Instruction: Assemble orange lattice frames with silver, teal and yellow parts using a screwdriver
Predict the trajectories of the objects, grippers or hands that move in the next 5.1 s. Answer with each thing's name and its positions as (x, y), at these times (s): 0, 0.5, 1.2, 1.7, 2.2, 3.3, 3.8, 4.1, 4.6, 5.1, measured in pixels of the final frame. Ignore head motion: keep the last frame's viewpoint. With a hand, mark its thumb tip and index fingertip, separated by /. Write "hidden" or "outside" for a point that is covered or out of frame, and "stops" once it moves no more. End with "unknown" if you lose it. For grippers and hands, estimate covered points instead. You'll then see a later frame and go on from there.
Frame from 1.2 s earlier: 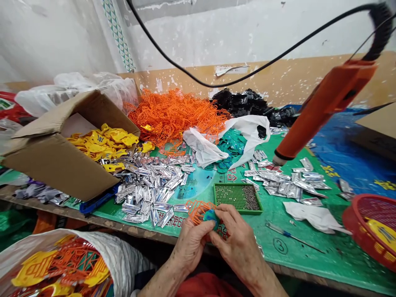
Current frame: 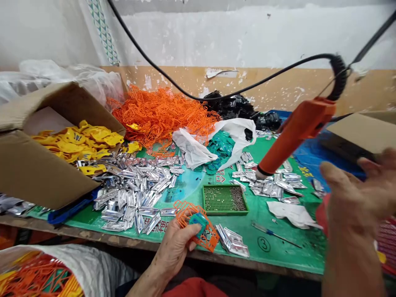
orange electric screwdriver: (295, 136) (290, 117) (253, 156) (246, 160) (246, 161) (256, 181) (258, 180) (261, 186) (278, 164) (252, 163)
left hand: (203, 224)/(203, 214) (202, 223)/(201, 215) (204, 222)/(205, 215) (205, 223)/(204, 216) (205, 223)/(203, 220) (202, 224)/(203, 217) (203, 223)/(201, 221) (203, 224)/(202, 222) (204, 222)/(202, 224) (202, 216)/(202, 216)

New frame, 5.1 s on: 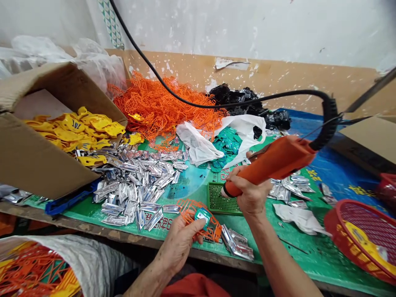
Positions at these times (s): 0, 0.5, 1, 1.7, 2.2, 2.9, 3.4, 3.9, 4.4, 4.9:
orange electric screwdriver: (269, 165) (266, 166) (264, 166) (302, 185) (295, 185) (295, 187) (277, 168) (263, 167) stops
left hand: (209, 218)/(207, 216) (207, 217)/(204, 209) (203, 216)/(201, 209) (203, 219)/(201, 207) (203, 218)/(201, 206) (202, 218)/(202, 211) (205, 217)/(202, 212) (203, 215)/(202, 212) (202, 214)/(202, 210) (202, 213)/(199, 209)
right hand: (231, 175)/(235, 177) (230, 174)/(233, 176) (230, 174)/(235, 175) (239, 199)/(257, 166) (231, 199)/(248, 166) (228, 202)/(244, 167) (235, 176)/(240, 176) (228, 175)/(231, 176) (226, 175)/(229, 176) (228, 175)/(232, 174)

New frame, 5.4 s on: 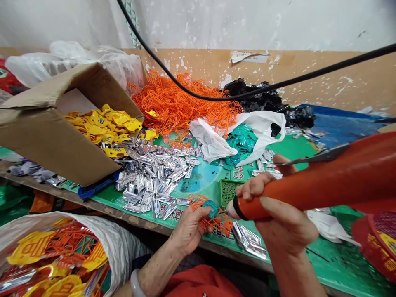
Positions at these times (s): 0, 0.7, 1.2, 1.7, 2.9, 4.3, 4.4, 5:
orange lattice frame with teal part: (211, 214) (211, 214) (211, 214) (210, 216) (212, 219) (220, 216) (221, 215) (235, 214)
orange electric screwdriver: (322, 183) (312, 189) (314, 188) (323, 202) (395, 137) stops
small silver part: hidden hidden hidden hidden (238, 231) (233, 219) (232, 218) (233, 223)
left hand: (214, 207)/(211, 204) (215, 209)/(213, 204) (215, 208)/(213, 206) (216, 208)/(216, 205) (212, 208)/(210, 204) (217, 219)/(214, 199) (213, 217)/(206, 192) (228, 225)/(238, 226)
right hand: (259, 196)/(278, 159) (248, 204)/(253, 193) (243, 205)/(260, 169) (236, 211)/(251, 178) (241, 234)/(243, 237) (237, 219)/(233, 222) (236, 218)/(231, 219) (245, 235)/(248, 226)

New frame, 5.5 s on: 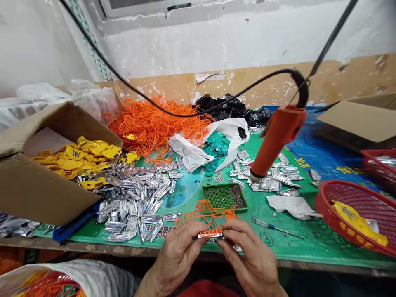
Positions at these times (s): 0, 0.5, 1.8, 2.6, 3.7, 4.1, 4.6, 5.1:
orange lattice frame with teal part: (208, 219) (212, 226) (215, 226) (213, 223) (196, 232) (193, 222) (191, 226) (193, 222)
orange electric screwdriver: (277, 142) (277, 142) (277, 142) (277, 142) (277, 142) (277, 142) (284, 119) (243, 150)
small silver part: (210, 235) (213, 248) hidden hidden (195, 221) (191, 217) (189, 219) (191, 216)
left hand: (204, 239)/(213, 233) (205, 248)/(217, 244) (201, 245)/(209, 244) (200, 241)/(209, 240) (198, 224)/(204, 229) (194, 219)/(200, 225) (191, 219)/(199, 223) (196, 215)/(203, 224)
right hand: (224, 240)/(219, 239) (232, 252)/(225, 251) (230, 248)/(220, 236) (228, 245)/(219, 240) (213, 216)/(212, 205) unknown

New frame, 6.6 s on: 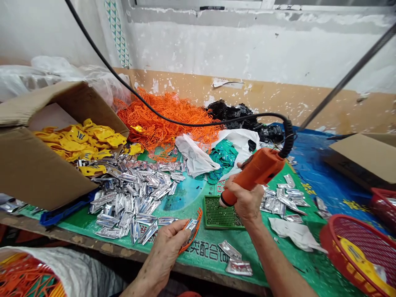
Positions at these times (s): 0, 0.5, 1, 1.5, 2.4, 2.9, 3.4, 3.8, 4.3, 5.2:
orange lattice frame with teal part: (192, 231) (193, 233) (194, 236) (193, 239) (194, 244) (187, 229) (189, 230) (192, 228) stops
orange electric screwdriver: (253, 176) (278, 175) (280, 192) (274, 193) (268, 197) (266, 176) (258, 177) (256, 177) (253, 177) (263, 187)
small silver part: (192, 224) (191, 225) (194, 229) (195, 229) (196, 233) (185, 220) (184, 223) (187, 223) (190, 225) (193, 223)
left hand: (198, 228)/(202, 229) (197, 230)/(203, 224) (201, 235)/(206, 232) (202, 234)/(208, 231) (203, 239)/(206, 240) (191, 221)/(195, 219) (192, 221)/(187, 225) (195, 221)/(194, 221) (197, 219)/(188, 228) (198, 218)/(194, 226)
right hand: (227, 181)/(231, 179) (240, 179)/(247, 173) (223, 202)/(238, 171) (216, 206)/(232, 174) (212, 212)/(226, 180) (235, 181)/(240, 182) (229, 182)/(234, 182) (228, 183)/(232, 183) (226, 183)/(231, 181) (211, 206)/(226, 172)

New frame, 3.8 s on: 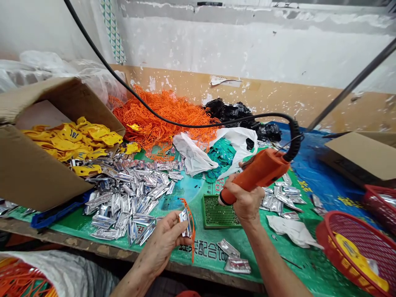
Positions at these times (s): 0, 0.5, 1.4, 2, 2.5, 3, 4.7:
orange lattice frame with teal part: (191, 228) (193, 227) (193, 229) (193, 229) (193, 229) (193, 230) (198, 250)
orange electric screwdriver: (255, 175) (252, 174) (264, 184) (264, 187) (267, 189) (265, 191) (282, 177)
small silver part: (185, 222) (188, 224) (192, 222) (192, 221) (192, 221) (191, 221) (188, 234)
left hand: (194, 220)/(192, 220) (195, 218)/(187, 227) (196, 217)/(193, 225) (197, 218)/(192, 226) (196, 218)/(191, 226) (196, 218)/(192, 224) (190, 236)/(190, 215)
right hand: (226, 181)/(231, 182) (225, 181)/(230, 179) (210, 205)/(225, 171) (208, 208)/(217, 183) (207, 210)/(221, 176) (205, 210)/(213, 189) (229, 212)/(247, 191)

